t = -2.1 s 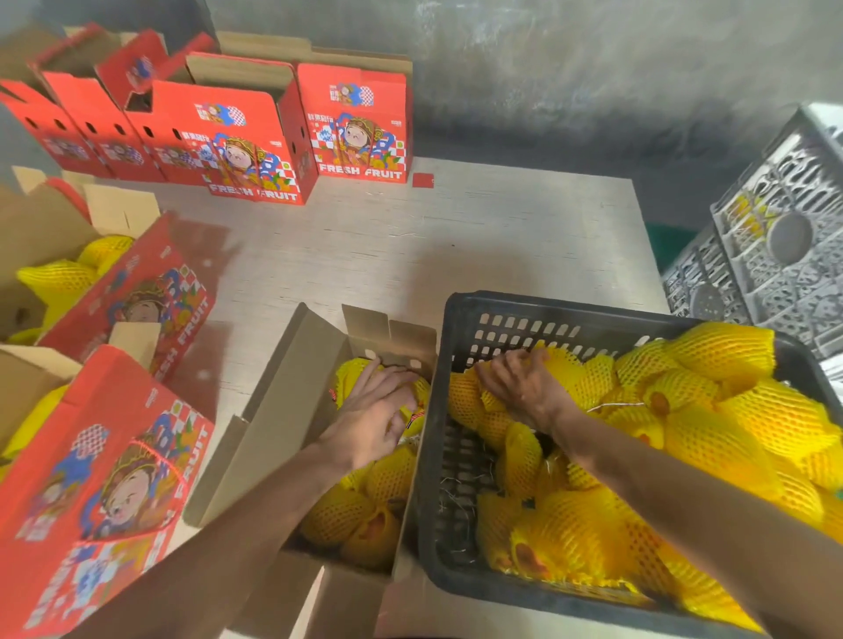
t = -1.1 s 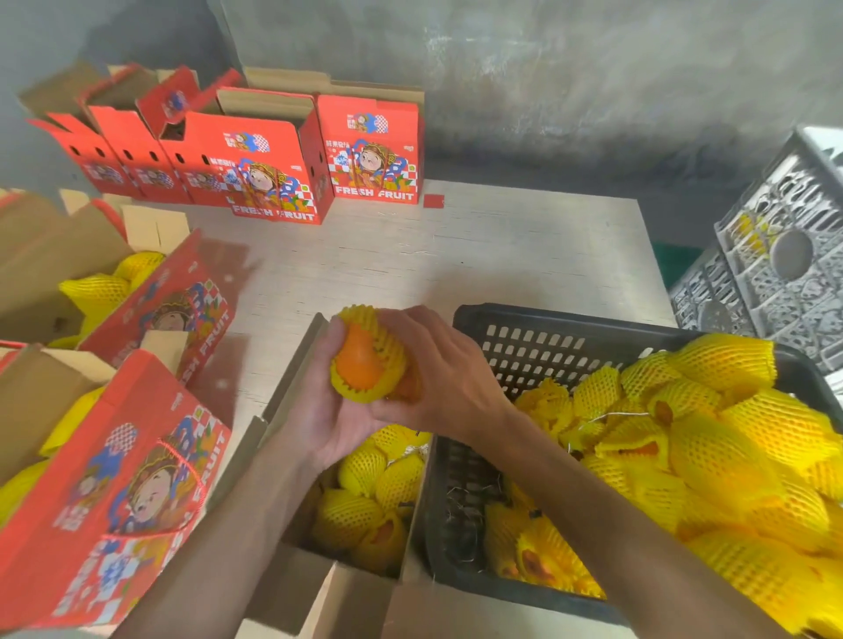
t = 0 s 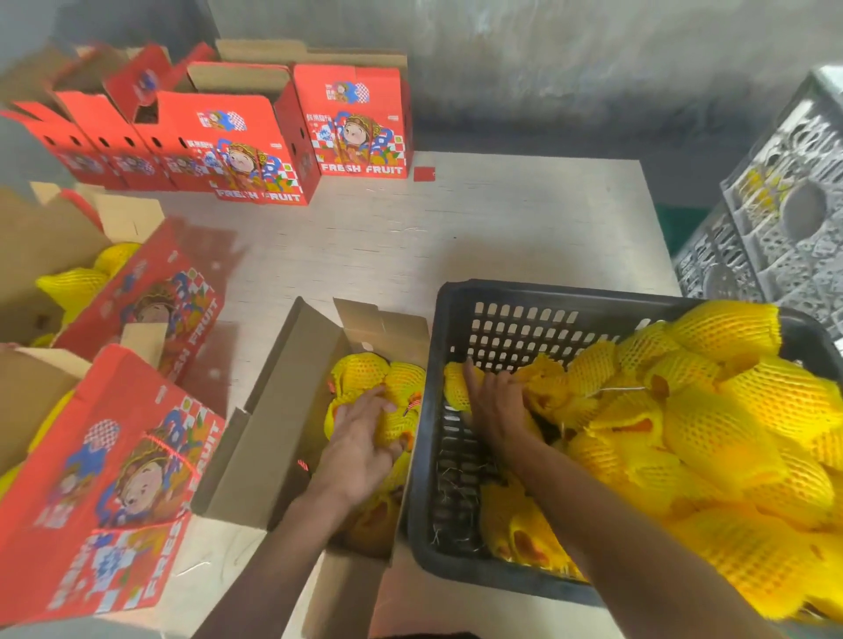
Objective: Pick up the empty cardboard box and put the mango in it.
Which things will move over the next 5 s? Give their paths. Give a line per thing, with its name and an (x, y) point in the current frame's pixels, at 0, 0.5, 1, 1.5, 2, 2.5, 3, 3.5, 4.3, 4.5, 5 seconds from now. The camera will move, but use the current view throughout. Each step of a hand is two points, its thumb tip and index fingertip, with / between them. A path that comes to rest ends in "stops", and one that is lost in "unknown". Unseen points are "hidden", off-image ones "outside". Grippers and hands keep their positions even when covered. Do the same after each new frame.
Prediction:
mango in yellow foam net: (353, 419) (336, 424) stops
mango in yellow foam net: (460, 387) (472, 364) (314, 360) (341, 484) (318, 485) (291, 481) stops
mango in yellow foam net: (520, 451) (520, 451) (520, 451) (520, 451) (520, 451) (479, 433) (453, 496) (458, 488) (404, 336) (333, 368) (328, 375)
mango in yellow foam net: (498, 516) (498, 516) (498, 516) (498, 516) (498, 516) (498, 516) (497, 541) (489, 525) (375, 402) (374, 354) (360, 333)
left hand: (401, 440)/(398, 411) (344, 386)/(352, 382) (313, 315)/(375, 313) (398, 492)/(366, 453) (391, 502)/(378, 460) (377, 454)/(372, 452) (382, 456)/(384, 459) (372, 454)/(377, 455) (370, 343)/(396, 336) (355, 361)/(350, 337) (384, 378)/(352, 332)
right hand: (465, 408)/(473, 354) (458, 350)/(486, 317) (329, 397)/(346, 296) (441, 346)/(421, 354) (508, 416)/(516, 404) (467, 443)/(478, 407) (453, 542)/(460, 453) (466, 522)/(450, 443) (362, 385)/(396, 300) (374, 338)/(370, 321) (386, 340)/(381, 311)

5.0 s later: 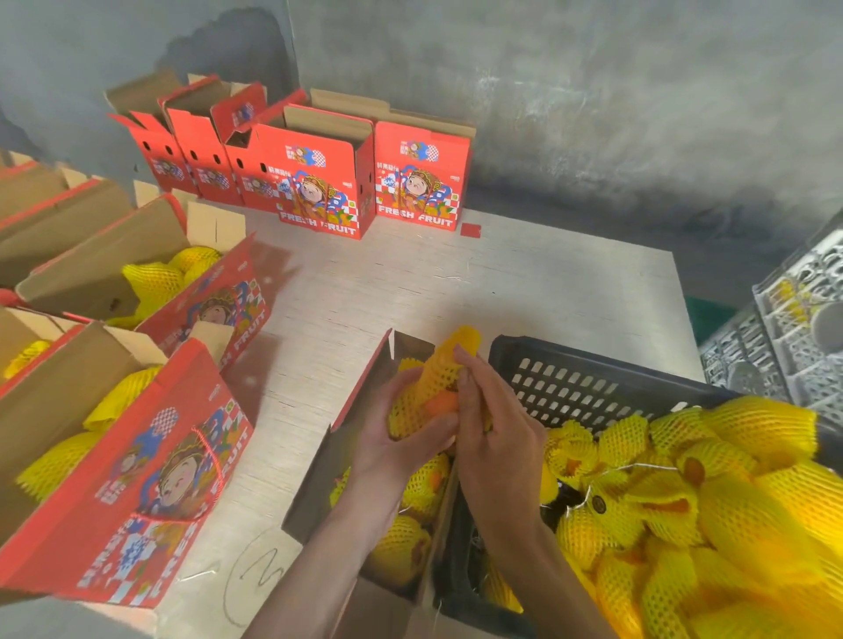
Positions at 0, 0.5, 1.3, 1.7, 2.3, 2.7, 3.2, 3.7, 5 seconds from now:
mango in yellow foam net: (415, 402) (405, 397) (397, 388) (397, 393) (412, 402) (392, 406) stops
mango in yellow foam net: (450, 369) (442, 377) (455, 390) (428, 400) (445, 409) stops
mango in yellow foam net: hidden hidden hidden (541, 497) (541, 497) (541, 497) (535, 500) (541, 507) (543, 465)
mango in yellow foam net: hidden hidden hidden hidden hidden (575, 443) (567, 444) (553, 438) (526, 381)
left hand: (464, 413)/(427, 366) (436, 395)/(412, 365) (421, 420)/(383, 369) (425, 414)/(409, 400) (423, 415)/(413, 375) (449, 429)/(457, 411) (458, 440)/(473, 437) (453, 449)/(469, 445) (506, 395)/(487, 374)
right hand: (469, 379)/(463, 352) (427, 423)/(426, 397) (422, 389)/(470, 365) (436, 409)/(436, 380) (521, 410)/(534, 397) (523, 459)/(578, 425) (533, 473)/(543, 424) (526, 472)/(529, 429) (530, 391)/(539, 352)

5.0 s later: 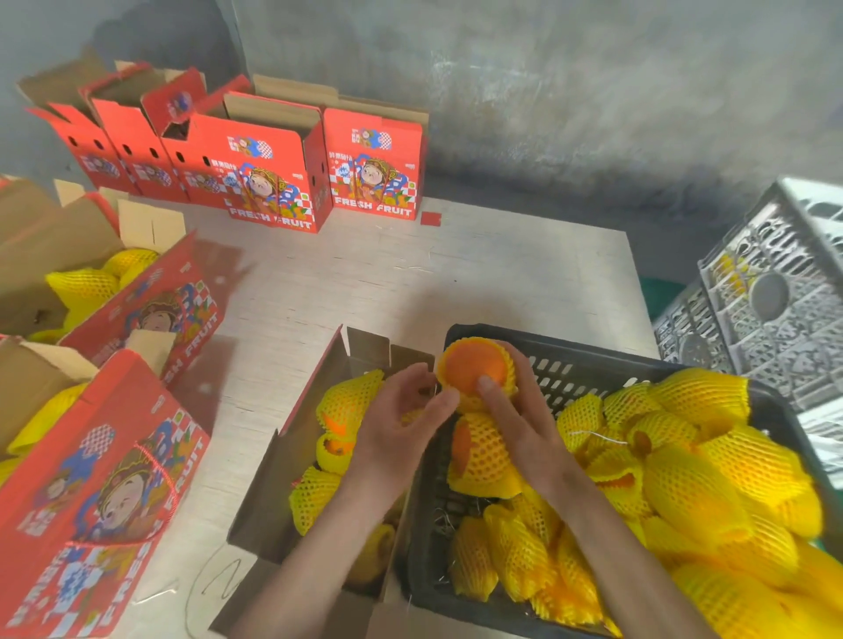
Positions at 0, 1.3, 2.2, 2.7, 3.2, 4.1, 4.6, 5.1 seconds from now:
mango in yellow foam net: (482, 456) (339, 474) (330, 511) (337, 460) (333, 457) (343, 460) (340, 467) (342, 460)
mango in yellow foam net: (476, 370) (388, 472) (366, 439) (401, 423) (379, 441) (385, 466) (379, 484) (379, 484)
left hand: (454, 386)/(437, 366) (335, 507)/(354, 466) (326, 391)/(369, 393) (402, 478)/(359, 461) (347, 488)/(319, 441) (351, 481)/(322, 438) (354, 486)/(343, 450) (348, 484)/(345, 451)
right hand: (479, 380)/(488, 340) (406, 408)/(383, 409) (350, 424)/(376, 386) (373, 404)/(419, 376) (349, 445)/(389, 409) (369, 526)/(366, 493) (489, 463)/(491, 450) (468, 554)/(476, 569)

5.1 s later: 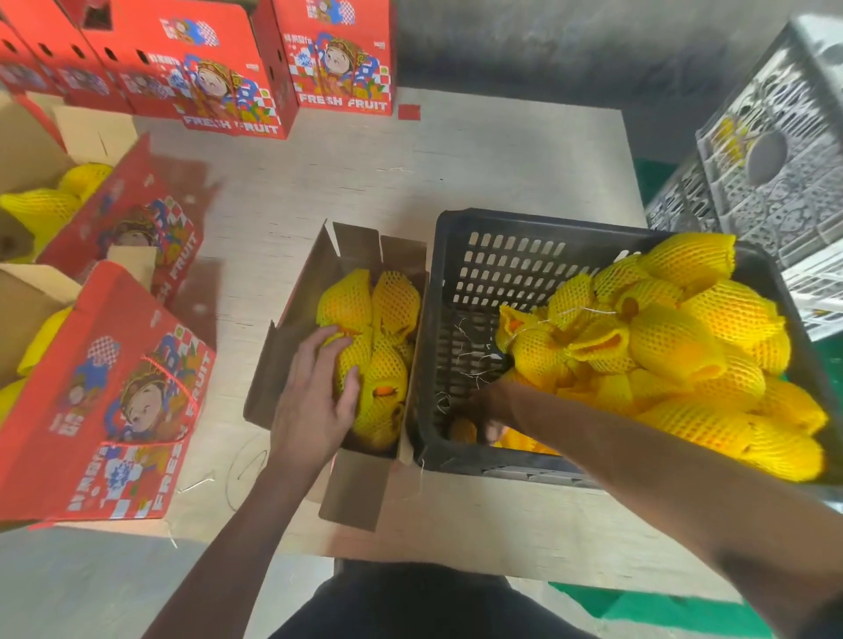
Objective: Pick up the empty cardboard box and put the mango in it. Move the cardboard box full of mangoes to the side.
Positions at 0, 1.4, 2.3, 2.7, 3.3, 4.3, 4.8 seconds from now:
open red cardboard fruit box: (349, 349) (349, 349) (315, 305) (296, 221) (190, 173) (172, 209) (162, 205)
mango in yellow foam net: (464, 428) (331, 407) (219, 257) stops
left hand: (354, 368)/(347, 340) (270, 295)/(259, 267) (256, 244)/(244, 251) (251, 148)/(234, 157) (121, 127)/(123, 130) (79, 190)/(76, 154) (71, 220)/(61, 195)
right hand: (471, 421)/(479, 431) (335, 410)/(295, 366) (328, 321)/(371, 302) (333, 253)/(361, 268) (239, 168)/(255, 171) (174, 285)/(174, 296) (149, 230)/(135, 256)

